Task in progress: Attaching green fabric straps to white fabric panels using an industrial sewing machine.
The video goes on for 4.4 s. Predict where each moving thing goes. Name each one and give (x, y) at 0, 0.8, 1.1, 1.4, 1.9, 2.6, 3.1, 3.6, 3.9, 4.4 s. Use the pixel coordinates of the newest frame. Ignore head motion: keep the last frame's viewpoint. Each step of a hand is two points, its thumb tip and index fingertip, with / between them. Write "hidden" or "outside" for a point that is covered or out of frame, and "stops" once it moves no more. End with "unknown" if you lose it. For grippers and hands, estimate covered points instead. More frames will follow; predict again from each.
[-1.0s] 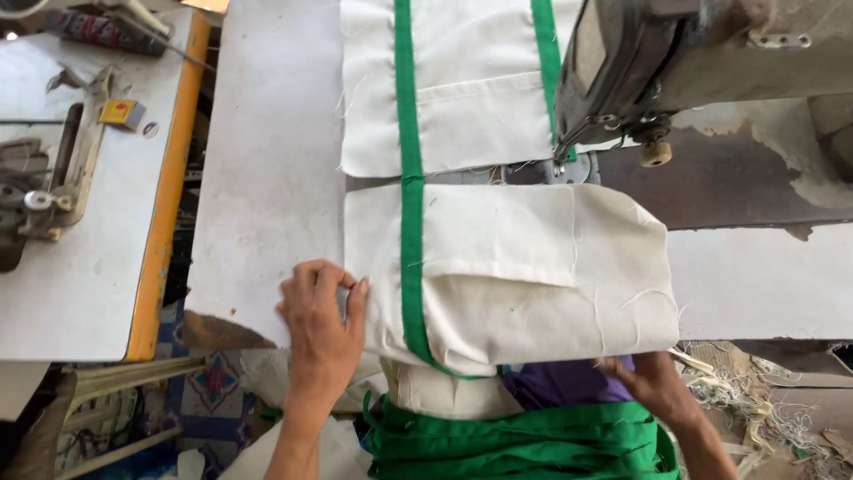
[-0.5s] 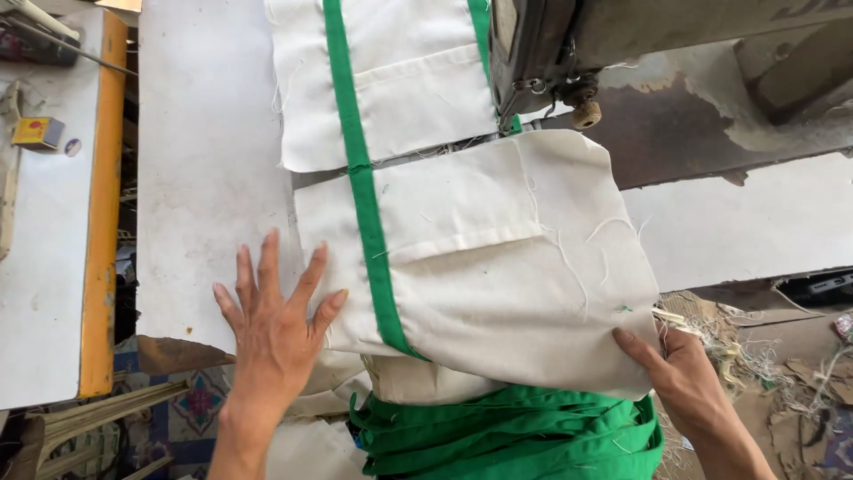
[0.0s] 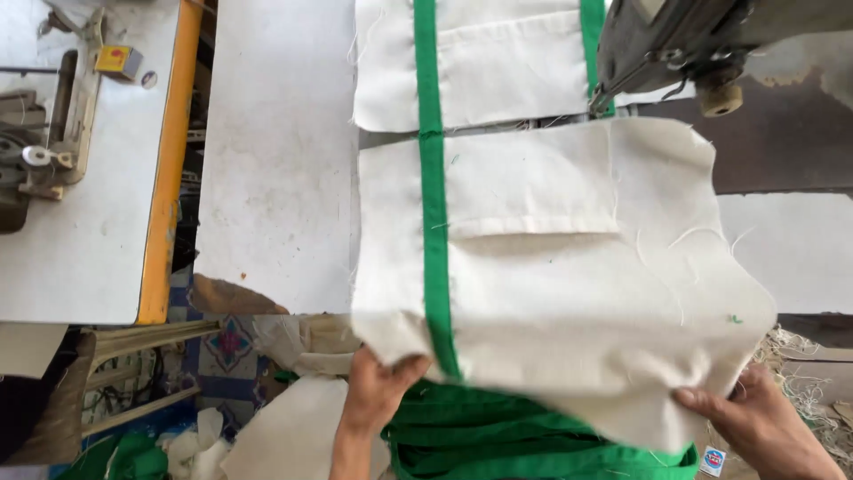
white fabric panel with pocket: (546, 267) (533, 244) (540, 241) (532, 247) (533, 264) (545, 256) (535, 262) (536, 260) (532, 256) (525, 245)
green fabric strap: (443, 347) (439, 315) stops
left hand: (426, 358)/(422, 328) (511, 230)/(515, 152) (507, 219)/(525, 153) (523, 225)/(532, 155) (559, 213)/(592, 170) (562, 207)/(591, 166) (564, 206)/(587, 173) (563, 205)/(588, 165) (557, 207)/(596, 157) (578, 207)/(609, 154)
right hand: (676, 392)/(662, 372) (620, 202)/(657, 111) (462, 284)/(474, 174) (578, 276)/(598, 177) (582, 257)/(590, 183) (594, 198)/(590, 143) (632, 157)/(582, 141) (637, 193)/(602, 153) (629, 187)/(611, 158) (745, 249)/(764, 243)

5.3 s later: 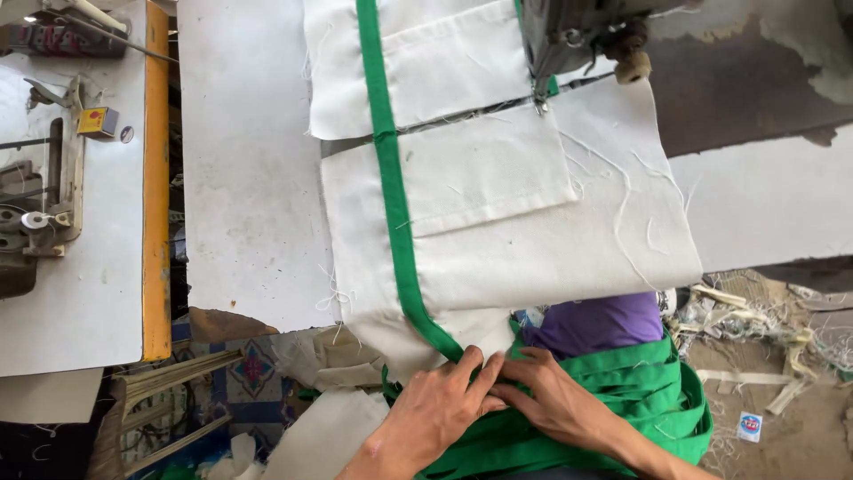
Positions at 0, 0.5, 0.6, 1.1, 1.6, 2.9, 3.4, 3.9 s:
white fabric panel with pocket: (507, 220) (507, 220) (507, 220) (507, 220) (507, 220) (503, 250) stops
green fabric strap: (446, 347) (521, 367) (551, 365) (559, 390) (547, 322) (566, 199) (575, 205) (579, 222)
left hand: (500, 405)/(493, 365) (454, 359)/(460, 348) (468, 376)/(499, 346) (503, 379)/(492, 365) (665, 398)/(653, 353) (526, 174)/(536, 140) (530, 177)/(546, 122) (535, 179)/(551, 129)

